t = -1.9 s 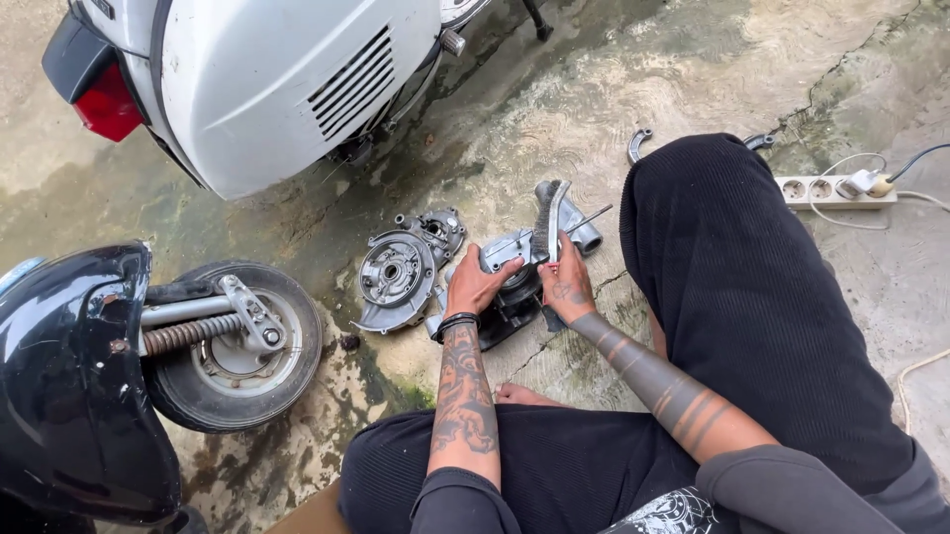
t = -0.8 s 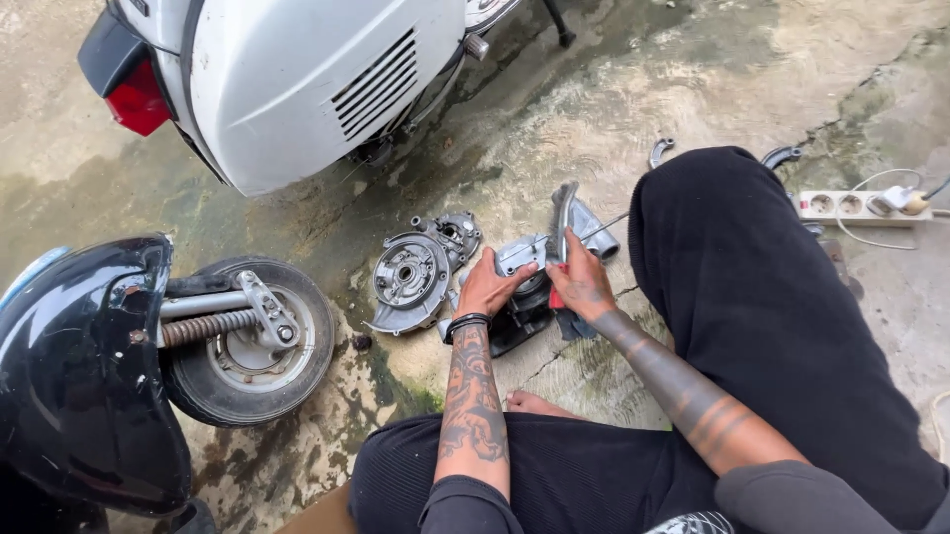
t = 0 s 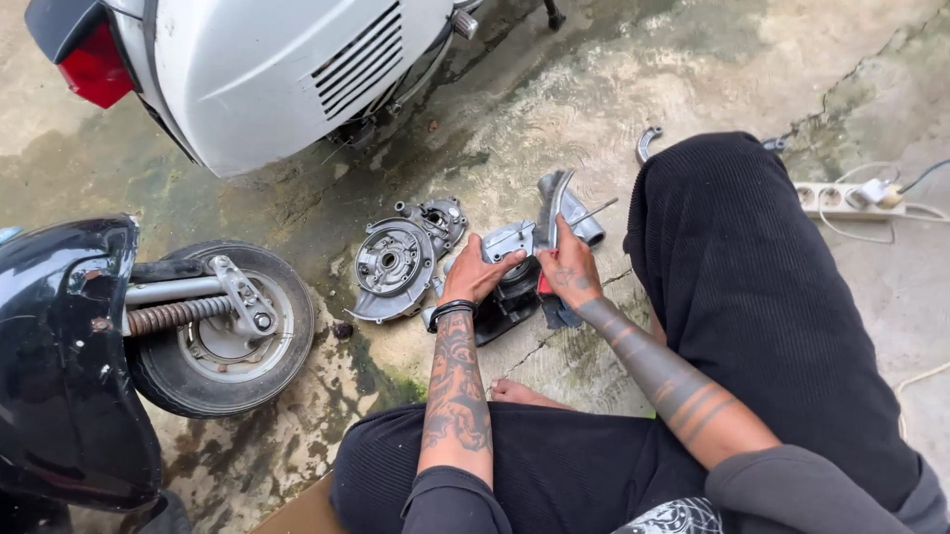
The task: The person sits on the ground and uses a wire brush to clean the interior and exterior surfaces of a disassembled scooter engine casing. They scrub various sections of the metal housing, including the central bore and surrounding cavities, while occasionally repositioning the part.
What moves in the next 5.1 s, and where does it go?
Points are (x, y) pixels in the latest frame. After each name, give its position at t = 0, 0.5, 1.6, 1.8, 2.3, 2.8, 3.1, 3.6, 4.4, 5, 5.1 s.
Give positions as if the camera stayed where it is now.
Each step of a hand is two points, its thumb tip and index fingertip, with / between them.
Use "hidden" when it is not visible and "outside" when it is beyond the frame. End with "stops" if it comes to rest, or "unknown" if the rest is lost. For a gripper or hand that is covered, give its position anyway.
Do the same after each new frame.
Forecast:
wire brush with red handle: (552, 223) (546, 232) (542, 209) (544, 208) (554, 225) (543, 202) (548, 202) (546, 207) (547, 204) (551, 206) (546, 212)

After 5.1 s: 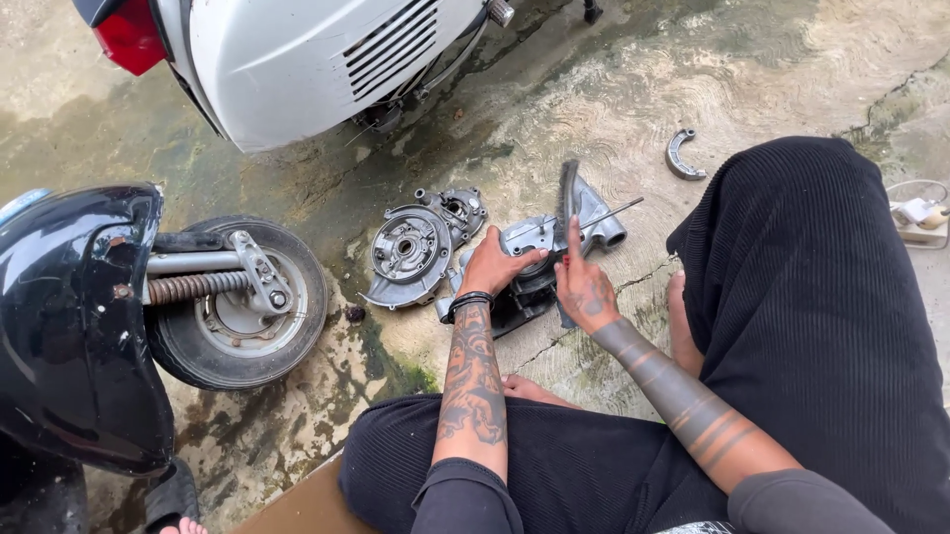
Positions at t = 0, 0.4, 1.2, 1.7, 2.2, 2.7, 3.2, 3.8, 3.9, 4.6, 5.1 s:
wire brush with red handle: (566, 215) (563, 218) (573, 212) (659, 124) (548, 138) (537, 176) (541, 208) (544, 200) (535, 213) (547, 202) (561, 200)
large silver engine casing: (533, 260) (534, 258) (536, 263) (543, 260) (539, 244) (549, 242) (534, 254) stops
left hand: (545, 253)/(506, 249) (545, 255)/(506, 249) (546, 254)/(507, 250) (550, 253)/(506, 243) (542, 256)/(493, 230) (550, 276)/(506, 260) (551, 282)/(521, 291) (526, 287)/(526, 301) stops
right hand: (563, 264)/(579, 217) (560, 262)/(575, 216) (559, 258)/(581, 214) (638, 165)/(655, 121) (596, 129)/(546, 116) (557, 172)/(542, 178) (561, 195)/(550, 198) (559, 188)/(550, 191) (551, 198)/(543, 201) (561, 192)/(559, 192) (578, 185)/(577, 186)

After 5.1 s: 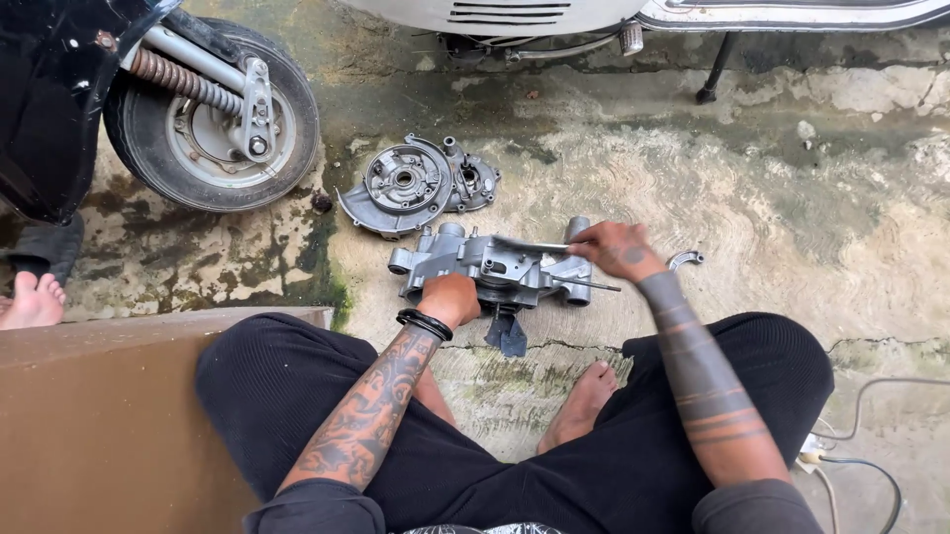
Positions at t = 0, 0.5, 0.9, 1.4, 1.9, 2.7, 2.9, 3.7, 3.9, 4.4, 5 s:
wire brush with red handle: (549, 248) (538, 235) (515, 242) (505, 247) (536, 237) (525, 239) (522, 242) (547, 234) (505, 245) (540, 239) (497, 243)
right hand: (571, 248)/(570, 246) (553, 235)/(554, 233) (536, 241)/(536, 242) (526, 240)/(530, 242) (548, 232)/(551, 234) (539, 240)/(542, 242) (540, 240)/(543, 242) (555, 232)/(561, 238) (528, 241)/(535, 245) (553, 240)/(555, 246) (518, 241)/(524, 245)

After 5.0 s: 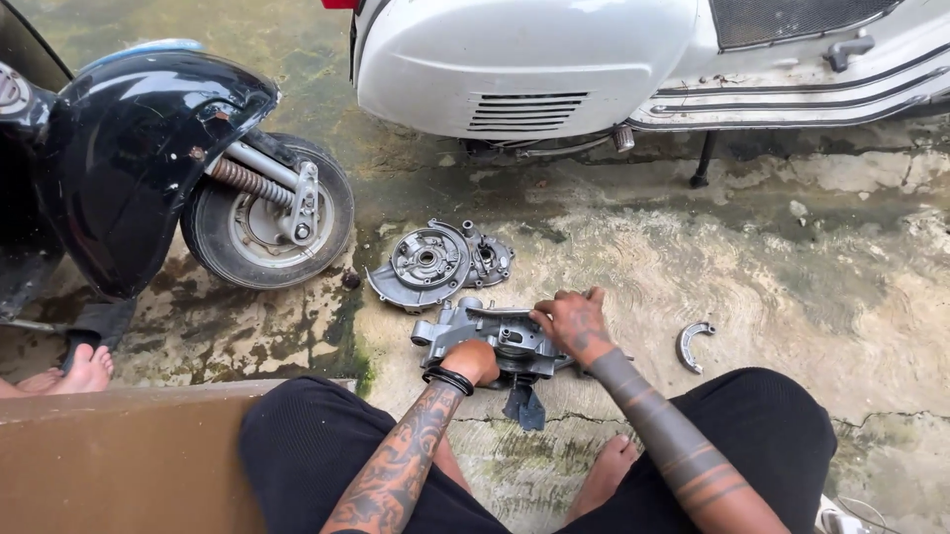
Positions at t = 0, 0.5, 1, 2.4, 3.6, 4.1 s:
wire brush with red handle: (518, 313) (555, 313) (531, 315) (524, 320) (572, 318) (534, 318)
right hand: (537, 311)/(543, 315) (565, 308)/(570, 316) (547, 314)/(548, 318) (547, 317)/(550, 319) (581, 315)/(586, 319) (557, 316)/(561, 322)

